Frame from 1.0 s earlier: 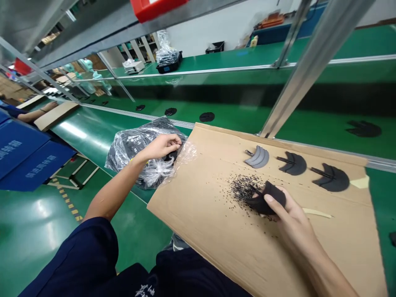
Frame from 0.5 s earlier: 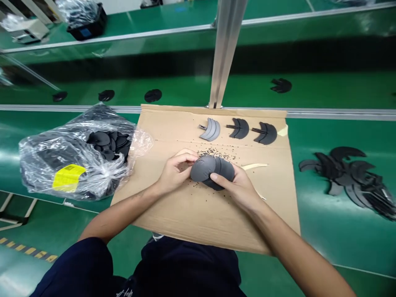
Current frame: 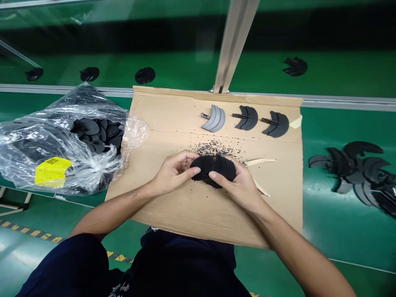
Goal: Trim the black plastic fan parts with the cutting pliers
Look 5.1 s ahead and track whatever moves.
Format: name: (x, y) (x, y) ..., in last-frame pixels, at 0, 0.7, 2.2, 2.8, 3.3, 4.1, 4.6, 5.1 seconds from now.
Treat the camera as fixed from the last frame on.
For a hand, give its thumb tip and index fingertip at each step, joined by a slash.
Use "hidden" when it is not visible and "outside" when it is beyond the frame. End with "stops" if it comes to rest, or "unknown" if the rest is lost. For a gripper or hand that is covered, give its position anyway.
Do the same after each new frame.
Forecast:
cream-handled cutting pliers: (254, 169) (254, 169) (254, 169) (254, 169) (254, 169) (219, 168) (215, 172) (221, 173)
stack of black fan parts: (213, 170) (208, 171) (197, 182) (197, 183) (198, 178) (192, 169) (195, 172) (196, 172)
left hand: (199, 167)/(199, 158) (199, 171)/(199, 161) (203, 188)/(206, 173) (202, 188)/(204, 179) (201, 182)/(206, 170) (198, 173)/(200, 161) (199, 177)/(202, 166) (200, 180)/(203, 168)
right hand: (208, 170)/(212, 165) (202, 176)/(204, 164) (210, 179)/(197, 176) (207, 183)/(199, 182) (205, 182)/(201, 174) (221, 171)/(214, 154) (213, 177)/(210, 163) (216, 176)/(214, 164)

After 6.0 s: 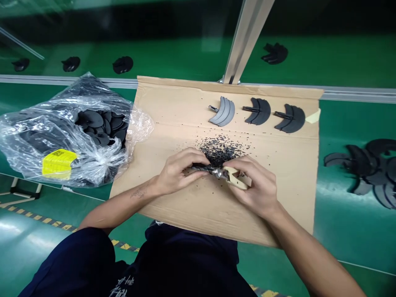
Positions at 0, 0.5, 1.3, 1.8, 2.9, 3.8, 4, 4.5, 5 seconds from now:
cream-handled cutting pliers: (233, 176) (234, 173) (229, 177) (232, 169) (275, 166) (279, 165) (280, 161) (276, 159) (276, 159)
stack of black fan parts: (203, 169) (209, 172) (209, 178) (207, 169) (225, 44) (159, 13) (161, 26) (133, 53) (133, 53)
stack of black fan parts: (275, 54) (275, 54) (275, 54) (275, 54) (275, 54) (275, 54) (275, 54) (142, 55) (216, 150)
left hand: (209, 173)/(208, 164) (205, 172)/(211, 164) (206, 176)/(212, 170) (207, 173)/(216, 160) (225, 56)/(218, 51) (154, 40)/(155, 41) (159, 43)/(161, 44) (150, 46)/(150, 50) (194, 141)/(196, 146)
right hand: (221, 174)/(221, 166) (228, 170)/(224, 159) (230, 170)/(224, 166) (227, 163)/(228, 155) (263, 168)/(278, 159) (276, 154)/(277, 148) (275, 154)/(274, 148) (263, 141)/(257, 141) (223, 166)/(211, 152)

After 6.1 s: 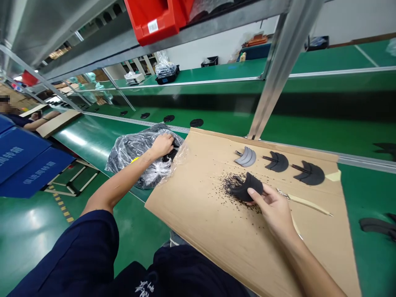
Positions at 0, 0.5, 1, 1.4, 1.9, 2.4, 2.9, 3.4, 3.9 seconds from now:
stack of black fan parts: (247, 188) (245, 191) (242, 193) (235, 192) (234, 195) (235, 199) (229, 200) (231, 204) (230, 206)
left hand: (171, 146)/(171, 145) (172, 142)/(172, 146) (229, 185)/(230, 174) (225, 186)/(221, 182) (228, 188)/(216, 189) (231, 195)/(221, 192) (230, 200)/(237, 190) (229, 200)/(236, 193) (231, 200)/(240, 193)
right hand: (246, 184)/(244, 183) (243, 186)/(241, 187) (244, 191)/(242, 193) (240, 189)/(241, 193) (235, 193)/(240, 198) (233, 193)/(241, 203) (233, 199)/(232, 198) (232, 201)/(229, 198) (232, 203)/(229, 200)

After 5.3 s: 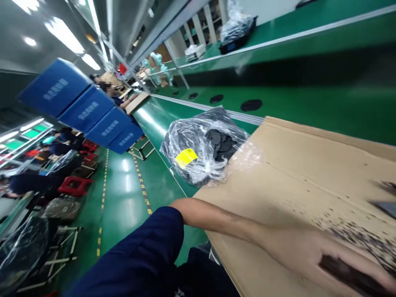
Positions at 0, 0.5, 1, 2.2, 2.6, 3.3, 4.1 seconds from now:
stack of black fan parts: hidden (328, 240) (353, 245) (390, 296) outside outside outside

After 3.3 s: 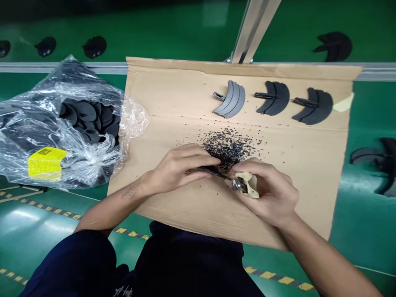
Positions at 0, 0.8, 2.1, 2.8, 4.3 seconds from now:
cream-handled cutting pliers: (246, 184) (239, 173) (250, 166) (282, 187) (298, 170)
stack of black fan parts: (209, 171) (209, 171) (214, 164) (165, 58) (131, 36)
stack of black fan parts: (335, 45) (335, 45) (335, 45) (335, 45) (260, 169)
left hand: (212, 176)/(219, 164) (208, 170)/(217, 162) (212, 170)/(225, 149) (172, 51)/(173, 50) (102, 126)/(115, 126)
right hand: (227, 181)/(229, 171) (234, 170)/(228, 155) (247, 163)/(245, 148) (280, 191)/(285, 171) (247, 174)/(242, 156)

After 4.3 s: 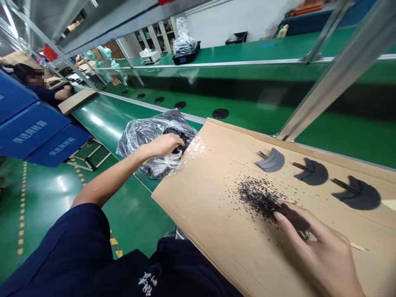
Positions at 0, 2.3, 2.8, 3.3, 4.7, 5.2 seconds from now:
stack of black fan parts: (291, 217) hidden hidden (253, 217) (232, 225) (229, 228)

